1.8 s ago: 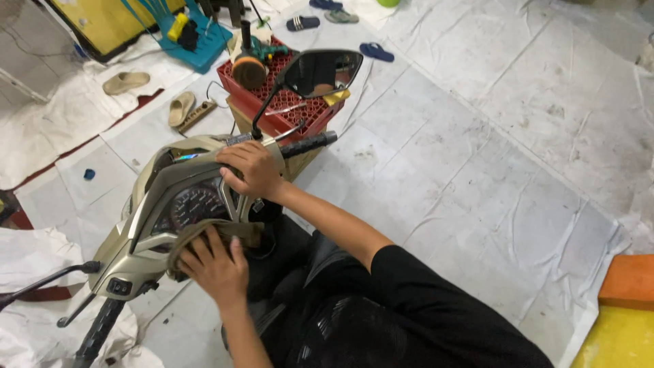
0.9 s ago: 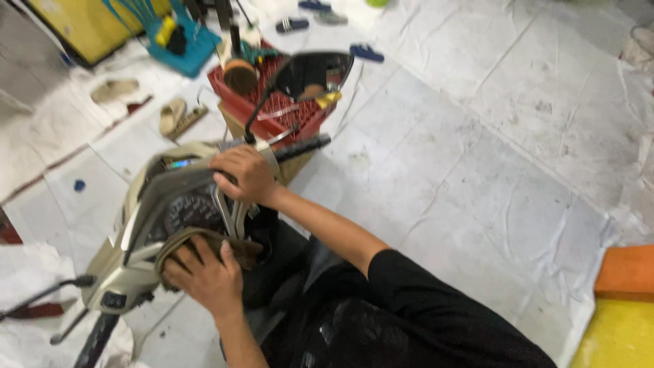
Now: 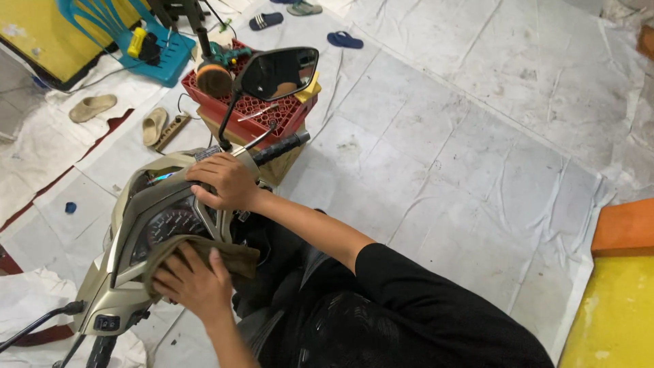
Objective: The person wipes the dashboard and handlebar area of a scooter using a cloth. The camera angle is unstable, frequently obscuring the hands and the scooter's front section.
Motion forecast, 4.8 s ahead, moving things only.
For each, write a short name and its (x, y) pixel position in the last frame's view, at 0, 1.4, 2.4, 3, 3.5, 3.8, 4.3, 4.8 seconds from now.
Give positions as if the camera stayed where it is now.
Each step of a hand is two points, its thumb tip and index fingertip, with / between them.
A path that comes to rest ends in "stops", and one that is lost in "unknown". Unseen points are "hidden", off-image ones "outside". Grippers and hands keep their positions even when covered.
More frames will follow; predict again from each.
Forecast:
olive-brown cloth: (198, 260) (205, 238) (214, 254) (221, 255) (206, 243) (218, 253) (215, 248) (221, 246)
left hand: (214, 250)/(180, 241) (230, 235)/(199, 225) (242, 248)/(210, 243) (252, 251)/(220, 245) (234, 234)/(196, 228) (248, 246)/(215, 240) (252, 241)/(217, 235) (253, 240)/(220, 234)

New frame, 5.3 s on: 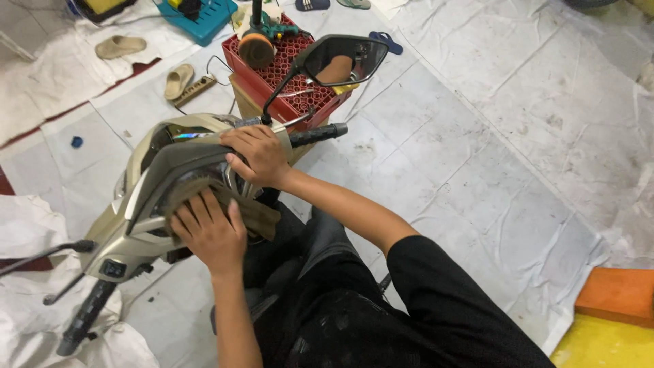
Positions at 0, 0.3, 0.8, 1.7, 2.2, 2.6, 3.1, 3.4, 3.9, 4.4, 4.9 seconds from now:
olive-brown cloth: (217, 206) (226, 216) (228, 208) (238, 215) (221, 195) (227, 200) (234, 202) (235, 189) (231, 205) (237, 217) (239, 214)
left hand: (236, 199)/(205, 187) (253, 217)/(229, 204) (260, 204)/(226, 193) (272, 216)/(237, 206) (247, 193)/(212, 181) (250, 201)/(221, 187) (265, 207)/(234, 192) (258, 190)/(233, 168) (259, 207)/(234, 191) (273, 222)/(237, 209) (267, 212)/(233, 198)
right hand: (225, 154)/(217, 140) (228, 150)/(222, 134) (222, 150)/(215, 134) (227, 152)/(220, 137) (225, 149)/(220, 133) (229, 151)/(220, 136) (230, 149)/(223, 133) (234, 151)/(230, 135) (229, 148)/(224, 131) stops

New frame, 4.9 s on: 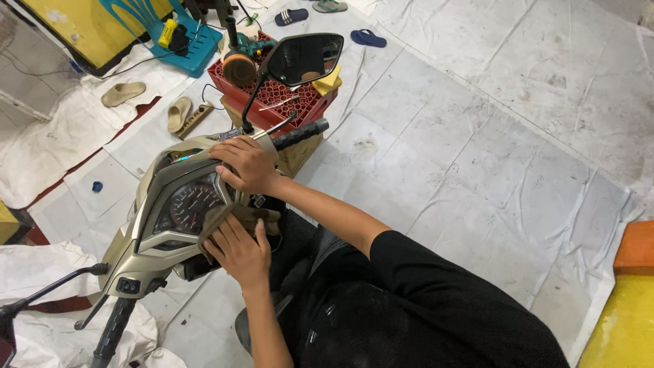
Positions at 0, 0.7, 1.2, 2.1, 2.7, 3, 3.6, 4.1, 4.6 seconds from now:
olive-brown cloth: (235, 225) (218, 223) (217, 222) (208, 237) (212, 238) (200, 235) (197, 234) (199, 240) (217, 243)
left hand: (261, 220)/(227, 211) (237, 212)/(202, 210) (233, 202)/(199, 202) (241, 223)/(214, 224) (247, 226)/(218, 226) (211, 217)/(174, 218) (200, 217)/(165, 218) (225, 230)/(199, 223) (247, 234)/(223, 226)
right hand: (214, 167)/(208, 154) (217, 167)/(209, 154) (230, 173)/(220, 159) (219, 162)/(207, 149) (211, 164)/(202, 150) (205, 157)/(197, 145) (196, 168)/(189, 148) (209, 163)/(202, 150) (203, 169)/(202, 159)

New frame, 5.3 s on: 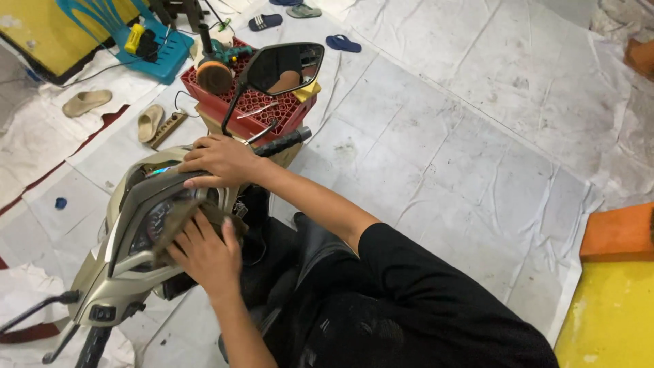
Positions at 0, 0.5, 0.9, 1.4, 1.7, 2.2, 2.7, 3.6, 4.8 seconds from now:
olive-brown cloth: (196, 227) (199, 234) (191, 228) (196, 221) (211, 233) (200, 231) (196, 239) (202, 251) (214, 255)
left hand: (229, 217)/(195, 208) (239, 222)/(203, 219) (222, 209)/(183, 206) (215, 203)/(180, 200) (244, 225)/(210, 220) (216, 221)/(188, 216) (215, 223)/(187, 221) (236, 243)/(212, 238) (250, 247)/(222, 237)
right hand: (187, 188)/(182, 170) (188, 188)/(185, 170) (185, 188)/(181, 169) (183, 182)/(182, 166) (183, 180)/(181, 163) (187, 181)/(186, 165) (197, 188)/(195, 173) (186, 178)/(186, 159) (193, 187)/(191, 169)

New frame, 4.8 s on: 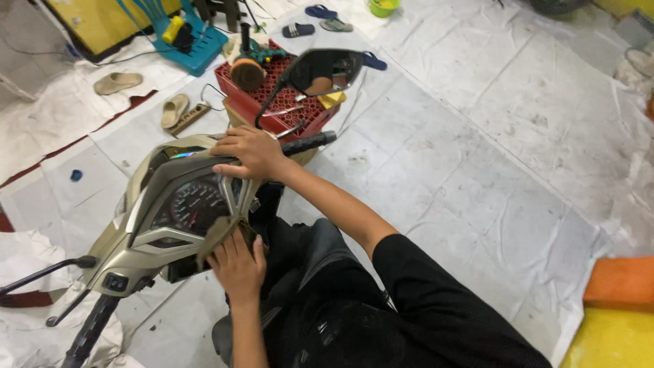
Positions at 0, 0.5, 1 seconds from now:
olive-brown cloth: (225, 238) (211, 220) (206, 213)
left hand: (260, 235)/(235, 222) (229, 202)/(197, 194) (228, 200)/(199, 195)

